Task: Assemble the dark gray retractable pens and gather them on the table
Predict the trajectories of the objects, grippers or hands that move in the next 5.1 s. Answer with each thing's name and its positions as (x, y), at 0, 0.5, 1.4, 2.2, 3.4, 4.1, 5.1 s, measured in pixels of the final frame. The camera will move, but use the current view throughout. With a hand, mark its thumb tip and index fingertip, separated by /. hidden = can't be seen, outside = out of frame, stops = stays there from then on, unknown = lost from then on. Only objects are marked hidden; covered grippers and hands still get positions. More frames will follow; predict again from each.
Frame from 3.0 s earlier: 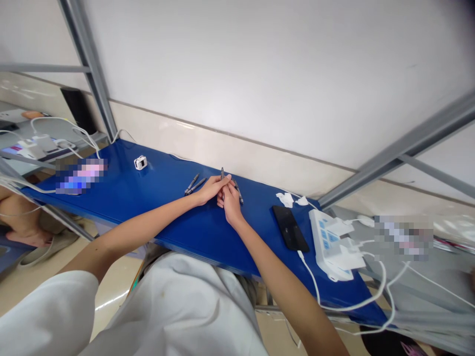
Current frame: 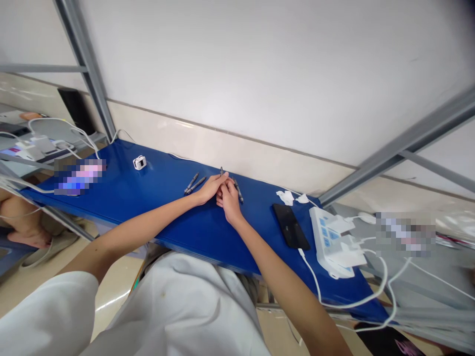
left hand: (230, 171)/(233, 184) (231, 173)/(232, 185) (229, 170)/(234, 185) (223, 165)/(234, 181) (225, 167)/(234, 182) stops

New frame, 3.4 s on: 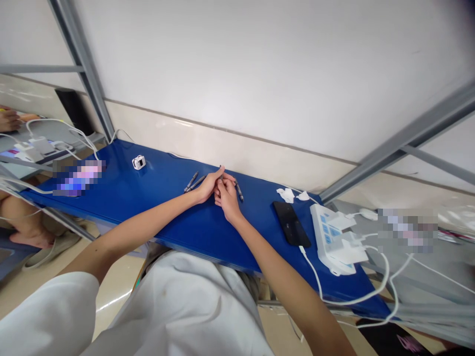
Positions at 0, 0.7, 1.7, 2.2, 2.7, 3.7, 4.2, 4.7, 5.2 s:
left hand: (225, 165)/(234, 180) (226, 168)/(232, 181) (226, 167)/(233, 181) (226, 168)/(233, 182) (227, 168)/(233, 182) stops

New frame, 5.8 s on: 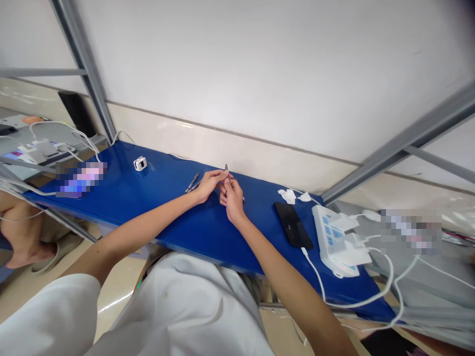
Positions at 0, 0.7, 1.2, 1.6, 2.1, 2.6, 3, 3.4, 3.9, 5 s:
dark gray retractable pen: (227, 175) (227, 175) (226, 175) (223, 173) (222, 173) (222, 173) (223, 173) (223, 173) (226, 172) (248, 180)
left hand: (231, 171)/(232, 178) (230, 170)/(231, 178) (230, 169)/(230, 177) (225, 166)/(226, 173) (224, 165)/(226, 171) (223, 164)/(225, 170) (223, 165)/(226, 170) (223, 166)/(226, 171) (226, 165)/(226, 172) (239, 188)/(240, 188)
right hand: (224, 176)/(225, 184) (225, 176)/(223, 183) (225, 175)/(223, 184) (222, 177)/(225, 183) (222, 177)/(223, 182) (223, 177)/(224, 182) (224, 177)/(222, 183) (221, 177)/(222, 184) (231, 174)/(232, 176) (253, 170)/(245, 178)

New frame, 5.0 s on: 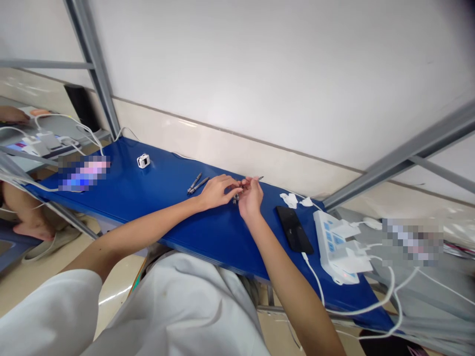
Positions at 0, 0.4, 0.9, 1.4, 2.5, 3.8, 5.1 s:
dark gray retractable pen: (251, 182) (255, 188) (254, 189) (254, 188) hidden (233, 190) (217, 179)
left hand: (242, 190)/(242, 189) (244, 192)/(244, 192) (243, 192)/(246, 195) (243, 199)/(247, 192) (223, 172)/(227, 175) (226, 189)/(229, 187) (224, 172)/(227, 166)
right hand: (257, 172)/(249, 180) (267, 180)/(259, 193) (265, 181)/(257, 194) (265, 179)/(257, 193) (218, 188)/(227, 181) (235, 193)/(241, 182) (227, 199)/(226, 182)

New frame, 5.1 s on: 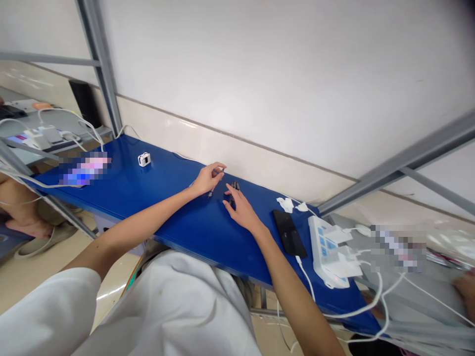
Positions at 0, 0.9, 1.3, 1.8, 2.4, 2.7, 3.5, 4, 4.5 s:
dark gray retractable pen: (217, 181) hidden hidden (195, 187) (195, 187) (195, 187) (195, 187) hidden hidden
dark gray retractable pen: hidden (239, 191) (240, 191) (251, 181) (238, 187) (234, 193) (226, 175) stops
left hand: (223, 174)/(227, 169) (213, 180)/(215, 177) (209, 179)/(214, 176) (225, 181)/(229, 181) (238, 183)/(243, 185) (234, 190)/(236, 192) (230, 171)/(227, 176) (227, 175)/(222, 181) (227, 176)/(223, 179)
right hand: (225, 201)/(225, 184) (238, 195)/(238, 191) (243, 196)/(246, 196) (254, 185)/(248, 189) (240, 193)/(234, 195) (236, 199)/(231, 200) (227, 181)/(224, 184) stops

